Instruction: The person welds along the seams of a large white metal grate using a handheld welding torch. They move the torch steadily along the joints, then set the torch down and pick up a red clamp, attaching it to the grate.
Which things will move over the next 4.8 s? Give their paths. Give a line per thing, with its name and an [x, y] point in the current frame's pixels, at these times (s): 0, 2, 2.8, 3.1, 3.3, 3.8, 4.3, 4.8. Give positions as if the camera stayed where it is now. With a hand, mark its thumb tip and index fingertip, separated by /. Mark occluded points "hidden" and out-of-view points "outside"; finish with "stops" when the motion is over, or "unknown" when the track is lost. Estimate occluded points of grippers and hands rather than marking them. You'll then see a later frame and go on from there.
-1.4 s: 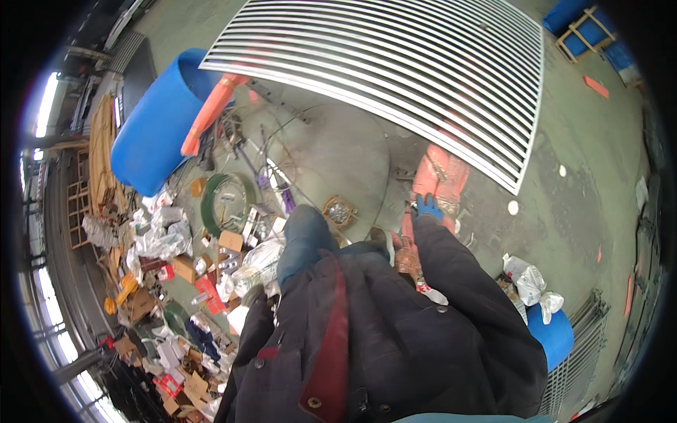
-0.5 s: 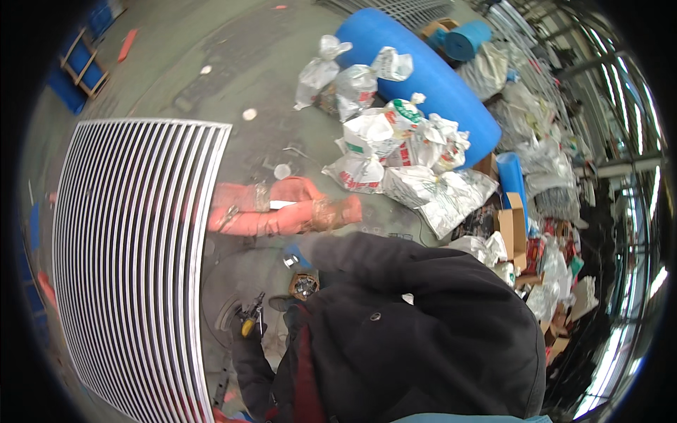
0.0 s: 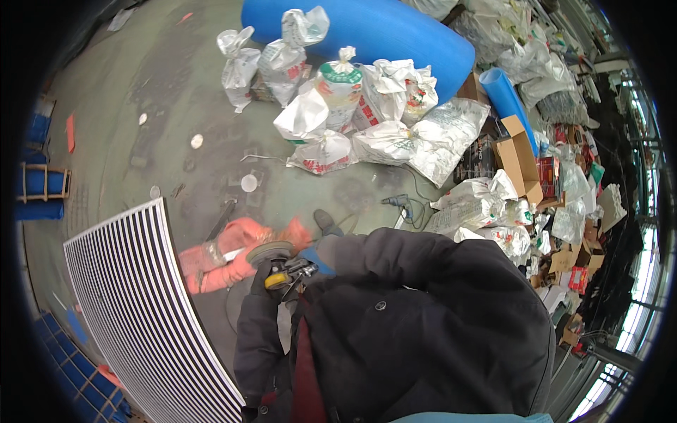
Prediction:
pneumatic angle grinder: [278, 269] [349, 156] hidden hidden hidden hidden hidden hidden
translucent air hose with metal coupler: hidden [357, 229] [267, 255] [254, 389] outside [359, 414] outside [348, 404]
left hand: [263, 258]/[283, 253] [293, 315]/[293, 316] [324, 330]/[308, 328] [299, 382]/[287, 381] outside [381, 412]/[374, 412] outside/[376, 421] [376, 412]/[376, 406]
right hand: [308, 284]/[303, 268] [371, 158]/[372, 162] [266, 269]/[271, 275] [260, 398]/[263, 395] outside outside outside outside

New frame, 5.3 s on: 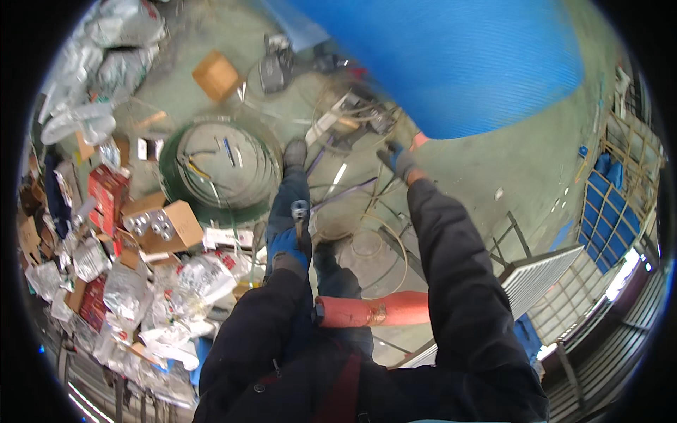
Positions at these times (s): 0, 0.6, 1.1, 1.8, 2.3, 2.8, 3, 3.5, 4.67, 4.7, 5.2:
translucent air hose with metal coupler: [300, 215] [278, 249] [243, 254] [281, 213] [282, 223] [277, 226] [279, 222] [275, 228] [297, 239] [298, 242] [321, 315]
red air blow gun: [354, 71] [354, 71] [361, 73] [370, 110] [374, 98] [352, 78] [345, 90] [340, 98] [371, 248] [382, 259] [411, 389]
left hand: [301, 238]/[298, 229] [294, 232]/[288, 219] [280, 225]/[275, 217] [289, 220]/[286, 222] [288, 230]/[284, 234] [285, 235]/[281, 235] [287, 232]/[282, 234] [283, 240]/[280, 238] [281, 217]/[281, 209] [282, 219]/[282, 210] [381, 381]/[380, 355]
right hand: [376, 151]/[386, 140] [380, 93]/[389, 87] [371, 84]/[380, 84] [380, 132]/[393, 139] [380, 118]/[385, 119] [364, 92]/[366, 88] [355, 108]/[362, 104] [340, 120]/[338, 124] [389, 204]/[390, 202] [395, 215]/[397, 214] [430, 364]/[435, 365]

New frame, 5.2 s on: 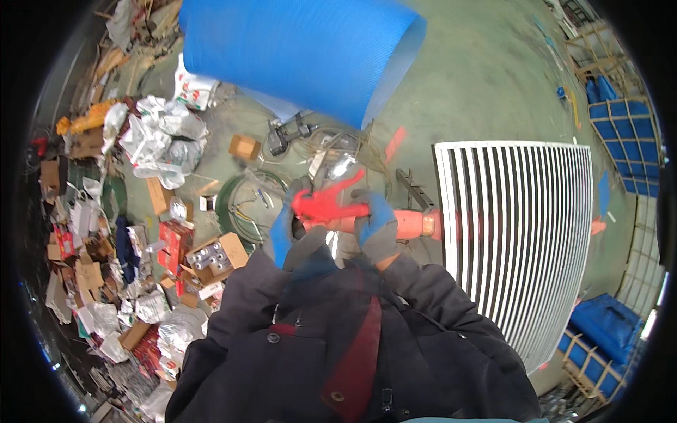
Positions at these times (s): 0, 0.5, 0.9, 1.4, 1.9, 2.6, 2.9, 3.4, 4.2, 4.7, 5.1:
translucent air hose with metal coupler: [290, 216] [278, 223] [338, 292] [388, 286] [414, 322] [426, 354] [432, 350] [427, 365] [409, 377] [409, 377] [398, 382]
red air blow gun: [323, 205] [248, 292] [303, 326] [299, 329] [327, 309] [338, 325] [342, 349] [355, 372] [355, 378] [381, 402] [398, 388]
left hand: [310, 219]/[301, 191] [277, 282]/[276, 263] [325, 325]/[328, 303] [316, 331]/[313, 303] [354, 309]/[364, 280] [296, 301]/[322, 305] [301, 336]/[330, 324] [309, 367]/[339, 348] [316, 360]/[338, 358] [364, 398]/[363, 385] [417, 369]/[405, 355]
right hand: [360, 212]/[356, 202] [349, 295]/[340, 267] [350, 301]/[323, 291] [394, 284]/[374, 262] [402, 332]/[389, 318] [430, 347]/[418, 325] [428, 363]/[419, 341] [419, 379]/[427, 367] [395, 389]/[396, 364] [398, 389]/[399, 365] [392, 391]/[385, 378]

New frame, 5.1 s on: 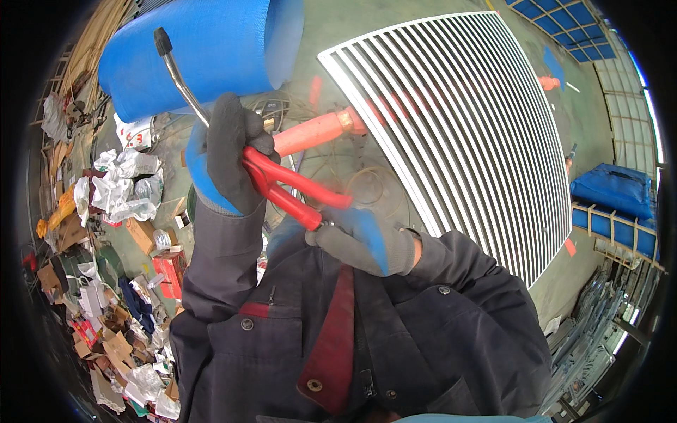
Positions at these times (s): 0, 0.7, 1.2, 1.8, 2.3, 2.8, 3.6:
translucent air hose with metal coupler: [326, 225] [318, 198] [324, 200] [316, 210] [289, 173] [333, 194] [399, 312]
red air blow gun: [264, 174] [240, 164] [238, 163] [251, 165] [273, 166] [362, 142] [439, 334]
left hand: [221, 102]/[237, 121] [197, 106]/[214, 123] [186, 103]/[203, 116] [201, 90]/[216, 104] [233, 115]/[239, 114] [335, 142]/[344, 131] [351, 245]/[343, 245]
right hand: [320, 235]/[313, 228] [306, 215]/[300, 186] [308, 211]/[307, 177] [306, 225]/[306, 212] [297, 190]/[292, 180] [357, 164]/[374, 138] [445, 329]/[436, 318]

